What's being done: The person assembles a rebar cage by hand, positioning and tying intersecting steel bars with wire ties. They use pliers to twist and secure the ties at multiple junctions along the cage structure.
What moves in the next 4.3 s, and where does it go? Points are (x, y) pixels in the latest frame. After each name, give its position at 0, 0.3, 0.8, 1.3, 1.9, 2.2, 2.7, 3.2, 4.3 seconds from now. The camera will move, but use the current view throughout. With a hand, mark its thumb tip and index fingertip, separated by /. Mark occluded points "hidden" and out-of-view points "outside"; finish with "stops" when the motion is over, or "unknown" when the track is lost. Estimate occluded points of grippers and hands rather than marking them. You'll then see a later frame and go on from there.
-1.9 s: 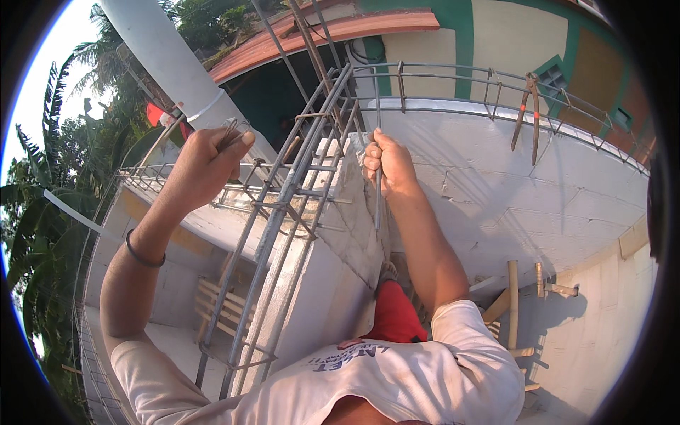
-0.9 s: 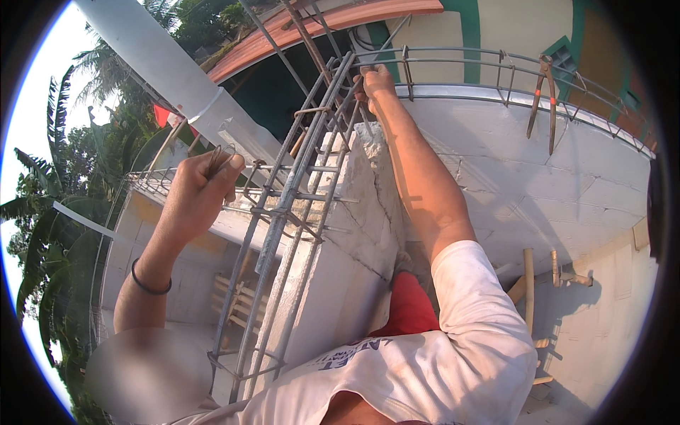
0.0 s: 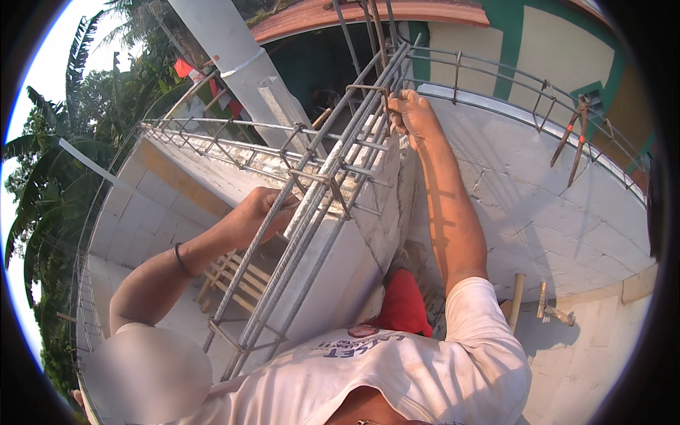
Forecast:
hooked steel rebar rod: (374, 138) (368, 152) (362, 152) (356, 151) (352, 153) (354, 155) (346, 167) (350, 160) (325, 146)
left hand: (301, 213)/(291, 221) (322, 223)/(312, 219) (340, 213)/(335, 201) (328, 205)/(324, 214) (307, 227)/(294, 236) (286, 255)/(275, 256) (272, 302)/(263, 291) (278, 303)/(271, 294) (204, 171)/(206, 185)
right hand: (385, 98)/(391, 102) (385, 106)/(386, 111) (383, 110)/(380, 115) (381, 111)/(375, 118) (384, 106)/(383, 121) (390, 99)/(392, 112) (382, 110)/(387, 121) (395, 100)/(400, 104) (383, 57)/(384, 52)

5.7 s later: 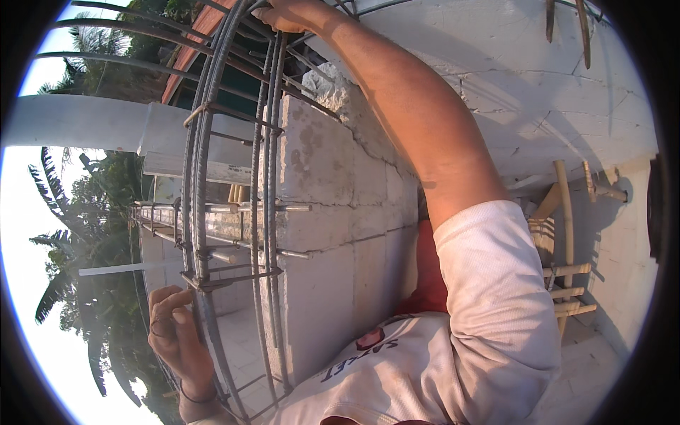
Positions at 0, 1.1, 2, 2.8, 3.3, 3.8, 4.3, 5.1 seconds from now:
hooked steel rebar rod: (269, 165) (296, 168) (276, 168) (266, 158) (264, 157) (283, 159) (294, 161) (334, 130)
bundle of tie wires: (161, 327) (164, 323) (157, 321) (154, 324) (152, 319) (164, 319) (176, 311) (216, 286)
left hand: (178, 305)/(189, 298) (177, 306)/(186, 287) (172, 301)/(184, 290) (167, 300)/(183, 293) (167, 300)/(182, 292) (179, 300)/(193, 290) (190, 297)/(186, 278) (230, 292)/(209, 265)
right hand: (257, 9)/(264, 5) (279, 13)/(287, 12) (274, 15)/(280, 7) (270, 16)/(274, 8) (275, 12)/(270, 3) (279, 17)/(279, 6) (272, 13)/(275, 12) (282, 2)/(280, 2)

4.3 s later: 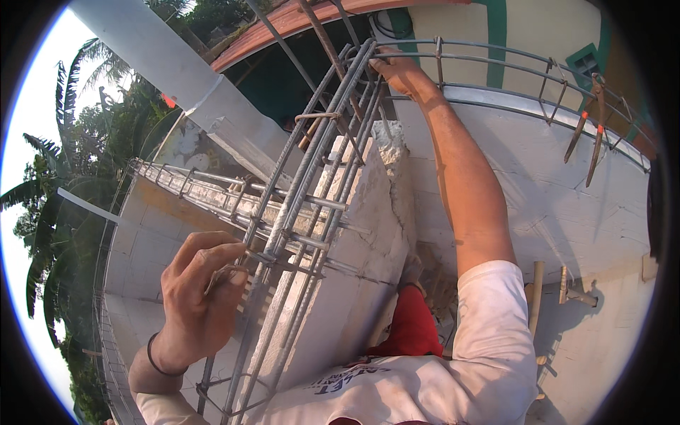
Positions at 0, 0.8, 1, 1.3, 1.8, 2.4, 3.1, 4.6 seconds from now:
hooked steel rebar rod: (335, 191) (377, 179) (378, 190) (380, 193) (355, 187) (325, 181) (308, 174) (341, 165)
bundle of tie wires: (216, 279) (270, 269) (271, 274) (270, 274) (285, 268) (235, 272) hidden hidden
left hand: (241, 270)/(241, 251) (282, 279)/(276, 248) (280, 283)/(274, 248) (279, 283)/(273, 248) (281, 282)/(272, 252) (258, 270)/(250, 243) (225, 260)/(209, 240) (214, 263)/(227, 282)
right hand: (368, 60)/(368, 59) (379, 55)/(375, 53) (374, 55)/(366, 57) (383, 47)/(377, 47) (373, 50)/(369, 53) (369, 64)/(363, 59) (373, 49)/(365, 51) (467, 114)/(479, 85)

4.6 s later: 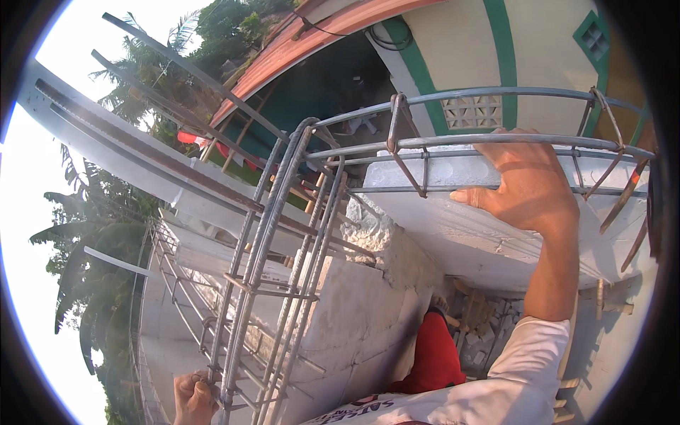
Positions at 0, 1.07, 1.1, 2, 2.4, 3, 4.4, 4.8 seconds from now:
hooked steel rebar rod: (313, 260) (313, 260) (313, 260) (313, 260) (313, 260) (313, 260) (307, 292) (302, 305)
bundle of tie wires: hidden hidden hidden hidden hidden (189, 371) hidden (261, 156)
left hand: (199, 378)/(221, 379) (199, 381)/(224, 390) (199, 378)/(225, 389) (197, 371)/(225, 390) (201, 379)/(228, 390) (192, 373)/(203, 369) (284, 157)/(307, 171) (283, 149)/(309, 166)
right hand: (466, 195)/(485, 139) (468, 193)/(485, 134) (468, 192)/(484, 134) (469, 181)/(490, 138) (468, 210)/(487, 142) (463, 196)/(490, 137) (373, 178)/(373, 158) (374, 176)/(372, 167)

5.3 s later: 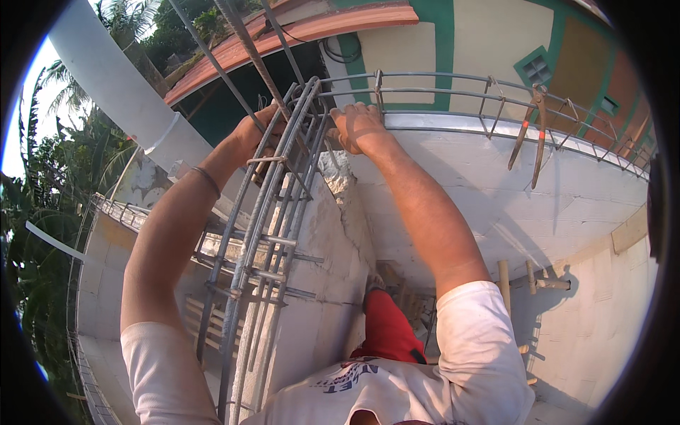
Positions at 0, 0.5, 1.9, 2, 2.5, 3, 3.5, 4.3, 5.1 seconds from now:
hooked steel rebar rod: (288, 223) (287, 223) (278, 255) (278, 255) (278, 255) (278, 255) (281, 230) (292, 221) (295, 215)
bundle of tie wires: hidden hidden (168, 107) (170, 115) (182, 206) (214, 297) (221, 298) (224, 305) (218, 302)
left hand: (281, 103)/(297, 117) (283, 100)/(300, 116) (170, 116)/(139, 139) (172, 122)/(141, 145) (196, 208)/(190, 202) (224, 292)/(225, 275) (230, 294)/(231, 277) stops
right hand: (337, 132)/(338, 114) (333, 132)/(340, 122) (401, 130)/(413, 121) (401, 129)/(413, 121) (400, 127)/(414, 116) (346, 145)/(347, 144) (345, 112)/(344, 110) (326, 100)/(334, 102) (334, 109)/(332, 112)

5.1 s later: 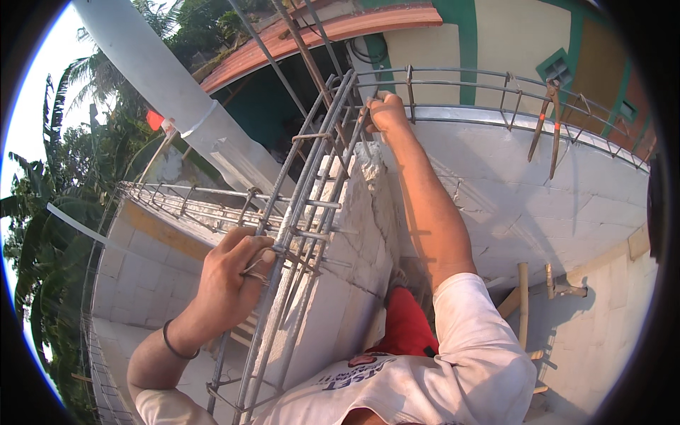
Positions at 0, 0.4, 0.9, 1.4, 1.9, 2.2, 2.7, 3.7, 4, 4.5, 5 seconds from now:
hooked steel rebar rod: (333, 191) (339, 183) (354, 139) (361, 118) (359, 103) (369, 88) (365, 93) (389, 164) (406, 213) (409, 271) (417, 285)
bundle of tie wires: (255, 266) (256, 266) (254, 266) (252, 266) (255, 272) (251, 279) (248, 273) (244, 267) (241, 263) (244, 250) (249, 242)
right hand: (367, 100)/(365, 103) (357, 138)/(354, 134) (369, 85)/(370, 85) (378, 64)/(377, 62) (373, 46)/(369, 48) (380, 40)/(377, 43) (375, 43)/(371, 45) (362, 99)/(363, 95) (381, 151)/(381, 149) (394, 223)/(390, 222) (414, 257)/(405, 251)

